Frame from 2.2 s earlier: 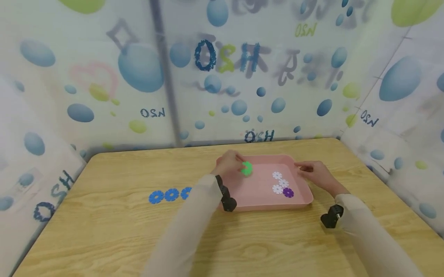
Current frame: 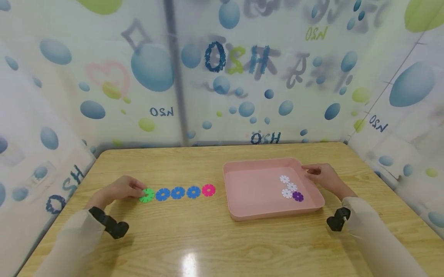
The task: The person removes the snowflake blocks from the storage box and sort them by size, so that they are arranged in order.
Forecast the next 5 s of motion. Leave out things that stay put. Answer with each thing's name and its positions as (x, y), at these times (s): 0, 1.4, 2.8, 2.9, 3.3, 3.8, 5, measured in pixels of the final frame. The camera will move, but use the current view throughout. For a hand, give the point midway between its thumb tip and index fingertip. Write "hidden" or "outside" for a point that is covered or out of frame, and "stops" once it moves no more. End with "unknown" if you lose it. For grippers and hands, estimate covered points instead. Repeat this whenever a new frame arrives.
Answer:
white snowflake block: (287, 193) (287, 193) (287, 193) (287, 193) (287, 193) (288, 193) (275, 189)
left hand: (141, 193) (180, 177) (281, 189) (283, 190) (284, 193) (282, 193) (271, 186)

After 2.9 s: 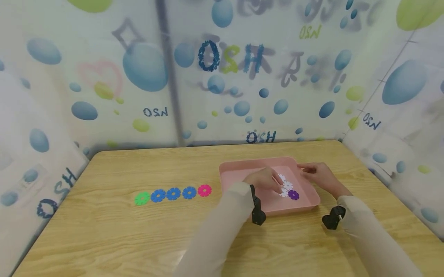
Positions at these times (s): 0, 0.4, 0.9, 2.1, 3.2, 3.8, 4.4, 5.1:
white snowflake block: (283, 192) (283, 192) (283, 192) (270, 188) (203, 181) (157, 184) (130, 197) (126, 201)
left hand: (278, 189) (279, 192) (277, 192) (266, 185) (199, 177) (153, 183) (126, 195) (121, 199)

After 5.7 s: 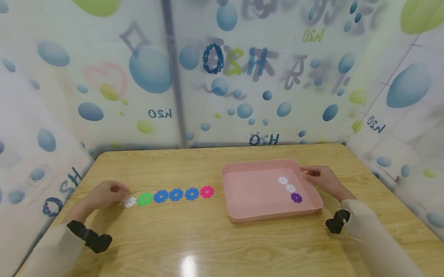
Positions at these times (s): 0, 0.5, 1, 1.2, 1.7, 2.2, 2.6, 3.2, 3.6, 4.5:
left hand: (125, 193) (183, 180) (246, 182) (259, 182) (276, 180) (278, 180) (278, 179) (280, 180) (279, 180) (273, 176)

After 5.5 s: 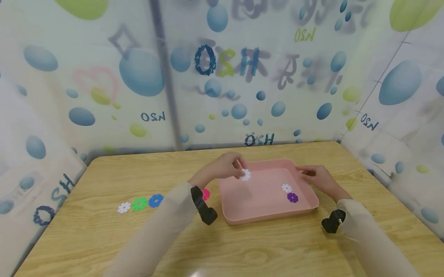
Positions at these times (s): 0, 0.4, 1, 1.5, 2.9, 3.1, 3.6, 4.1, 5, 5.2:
white snowflake block: (245, 175) (212, 177) (158, 187) (114, 205) (110, 208) stops
left hand: (242, 172) (208, 173) (154, 184) (111, 202) (105, 205) (105, 205) (103, 202) (132, 183) (224, 186) (238, 187)

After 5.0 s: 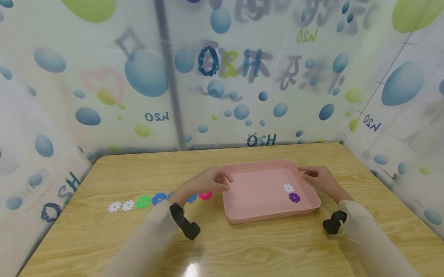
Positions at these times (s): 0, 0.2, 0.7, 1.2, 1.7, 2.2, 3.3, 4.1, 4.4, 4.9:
white snowflake block: (289, 188) (289, 188) (289, 188) (289, 188) (289, 188) (289, 188) (286, 187) (270, 186) (262, 188) (240, 190)
left hand: (227, 185) (240, 186) (262, 189) (284, 187) (286, 187) (286, 189) (281, 186) (266, 183) (259, 184) (236, 187)

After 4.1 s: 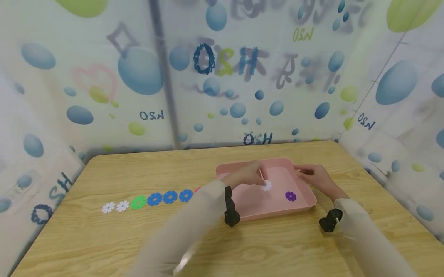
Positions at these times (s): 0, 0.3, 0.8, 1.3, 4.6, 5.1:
white snowflake block: (266, 185) (259, 187) (236, 189) (192, 194) hidden hidden
left hand: (263, 182) (256, 183) (232, 186) (187, 192) unknown

